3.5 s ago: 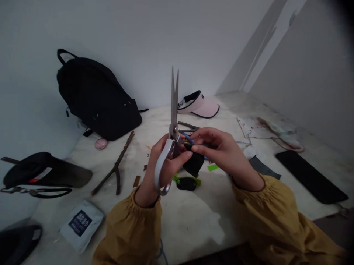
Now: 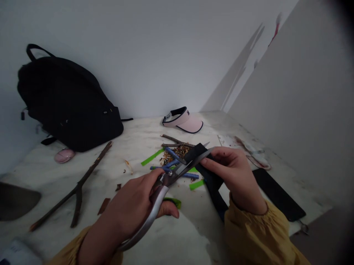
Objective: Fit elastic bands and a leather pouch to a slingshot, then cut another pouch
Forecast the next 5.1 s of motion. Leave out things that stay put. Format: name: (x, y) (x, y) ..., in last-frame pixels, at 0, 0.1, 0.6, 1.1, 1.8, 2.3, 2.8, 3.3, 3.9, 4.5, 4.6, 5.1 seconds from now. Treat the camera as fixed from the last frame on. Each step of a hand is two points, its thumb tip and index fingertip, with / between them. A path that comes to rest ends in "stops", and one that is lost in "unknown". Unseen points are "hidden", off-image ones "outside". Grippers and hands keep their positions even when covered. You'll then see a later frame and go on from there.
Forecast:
silver metal scissors: (164, 182) (164, 181) (160, 176) (169, 180) (173, 184) (170, 184) (167, 183) (166, 183) stops
black leather piece: (204, 165) (204, 165) (201, 161) (210, 160) (216, 157) (216, 157) (217, 155) (217, 154) (218, 153) stops
left hand: (178, 207)/(166, 181) (174, 204)/(166, 182) (169, 192)/(163, 182) (181, 194)/(171, 173) (195, 209)/(171, 172) (189, 206)/(166, 172) (186, 202)/(166, 176) (185, 202)/(165, 182) (181, 201)/(164, 189) (175, 202)/(159, 191) (174, 205)/(158, 191) (178, 205)/(164, 191)
right hand: (199, 161)/(200, 162) (200, 160)/(201, 162) (211, 143)/(196, 148) (191, 168)/(194, 157) (197, 153)/(200, 174) (198, 153)/(199, 170) (200, 153)/(198, 164) (200, 153)/(202, 167) (200, 154)/(204, 168) (201, 153)/(202, 160) (201, 155)/(203, 162) (201, 153)/(206, 165)

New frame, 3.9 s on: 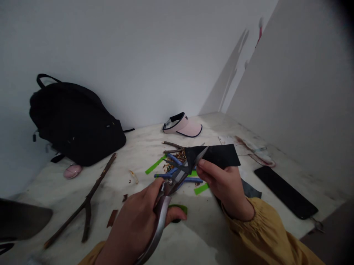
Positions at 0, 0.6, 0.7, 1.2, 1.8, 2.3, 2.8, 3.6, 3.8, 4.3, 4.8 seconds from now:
silver metal scissors: (167, 190) (165, 190) (164, 192) (166, 191) (164, 190) (165, 184) (166, 184) (162, 182) (162, 184) (162, 185) (161, 187)
black leather piece: (213, 157) (214, 155) (215, 154) (214, 155) (213, 154) (214, 152) (210, 155) (206, 152) (211, 152) (215, 151) (214, 151)
left hand: (184, 207)/(168, 196) (179, 208)/(163, 198) (178, 211)/(162, 198) (182, 211)/(167, 198) (174, 209)/(164, 195) (182, 209)/(166, 192) (176, 200)/(164, 184) (172, 196)/(164, 187) (174, 201)/(164, 190) (174, 203)/(162, 193) (173, 211)/(161, 194)
right hand: (197, 159)/(202, 172) (197, 158)/(200, 165) (198, 160)/(201, 166) (198, 158)/(203, 169) (197, 160)/(206, 172) (202, 160)/(210, 167) (201, 159)/(209, 168) (224, 143)/(201, 156) (199, 153)/(198, 156) (201, 154)/(203, 142) (200, 158)/(203, 145)

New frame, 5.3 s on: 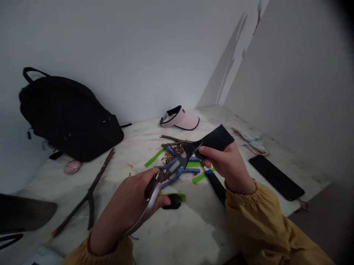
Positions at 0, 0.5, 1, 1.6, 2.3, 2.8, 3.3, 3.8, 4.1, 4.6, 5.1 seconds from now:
black leather piece: (211, 141) (209, 144) (207, 144) (208, 145) (206, 148) (201, 145) (201, 144) (200, 143) (200, 146) (199, 146) (197, 144)
left hand: (165, 195)/(162, 180) (175, 192)/(164, 180) (172, 193)/(161, 184) (172, 196)/(167, 180) (179, 197)/(167, 185) (177, 194)/(164, 183) (175, 197)/(165, 183) (172, 193)/(164, 182) (175, 195)/(167, 179) (174, 198)/(166, 180) (171, 193)/(164, 185)
right hand: (197, 148)/(200, 142) (193, 152)/(195, 154) (192, 153)/(196, 154) (193, 153)/(199, 155) (191, 155)/(196, 158) (191, 149)/(192, 153) (192, 149)/(193, 152) (194, 145)/(194, 155) (193, 150)/(192, 155) (192, 149)/(192, 153) (191, 147)/(190, 154)

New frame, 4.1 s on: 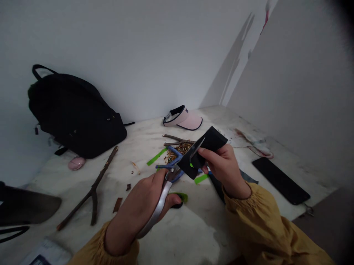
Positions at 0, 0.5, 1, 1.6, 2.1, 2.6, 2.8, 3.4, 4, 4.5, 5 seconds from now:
left hand: (178, 194)/(170, 178) (177, 197)/(170, 179) (174, 192)/(167, 184) (179, 191)/(169, 181) (176, 192)/(168, 182) (174, 190)/(167, 178) (177, 188)/(167, 176) (177, 185)/(167, 175) (186, 193)/(171, 173) (175, 191)/(164, 178) (173, 190)/(162, 180)
right hand: (197, 149)/(197, 155) (197, 148)/(197, 153) (196, 146)/(194, 154) (195, 148)/(195, 156) (197, 145)/(196, 152) (194, 148)/(193, 154) (195, 148)/(194, 154) (198, 143)/(194, 146) (201, 144)/(199, 145) (198, 145)/(196, 145) (199, 143)/(198, 147)

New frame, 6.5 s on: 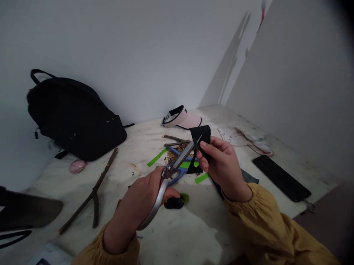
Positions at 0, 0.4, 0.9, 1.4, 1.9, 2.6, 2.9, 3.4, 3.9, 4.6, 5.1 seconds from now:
silver metal scissors: (166, 174) (165, 174) (165, 174) (165, 174) (165, 172) (164, 172) (167, 171) (178, 175) (178, 175) (178, 175) (175, 173)
black leather piece: (202, 140) (201, 139) (201, 139) (203, 140) (202, 144) (196, 140) (198, 140) (204, 139) (210, 139) (209, 143) (211, 143)
left hand: (176, 189)/(165, 174) (173, 188)/(162, 176) (178, 191)/(164, 175) (176, 189)/(166, 173) (174, 184)/(165, 169) (172, 183)/(165, 173) (177, 184)/(167, 168) (186, 187)/(178, 172) (190, 187)/(177, 169) (194, 193)/(175, 168) (189, 188)/(171, 166)
right hand: (201, 142)/(202, 149) (199, 142)/(200, 148) (199, 143)/(201, 148) (201, 143)/(202, 147) (197, 145)/(197, 150) (196, 148)/(202, 148) (196, 149)/(207, 150) (210, 144)/(215, 154) (203, 138)/(207, 144) (199, 142)/(206, 153) (199, 141)/(206, 150)

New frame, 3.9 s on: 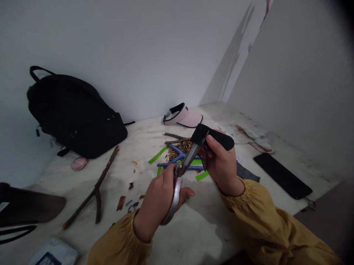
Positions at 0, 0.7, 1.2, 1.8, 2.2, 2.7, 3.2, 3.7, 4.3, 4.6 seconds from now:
silver metal scissors: (179, 172) (179, 172) (177, 170) (176, 170) (174, 169) (169, 168) (167, 170) stops
left hand: (192, 184)/(178, 166) (195, 190)/(177, 165) (191, 185)/(173, 163) (189, 181)/(173, 165) (186, 181)/(171, 163) (179, 182)/(166, 166) (175, 179)/(165, 173) (174, 180)/(164, 173) (177, 183)/(166, 174) (177, 188)/(165, 170)
right hand: (206, 135)/(210, 141) (202, 139)/(208, 150) (202, 138)/(208, 147) (201, 138)/(206, 150) (201, 137)/(207, 148) (199, 139)/(210, 150) (200, 140)/(207, 147) (198, 141)/(205, 147) (202, 145)/(209, 149) (202, 146)/(208, 148)

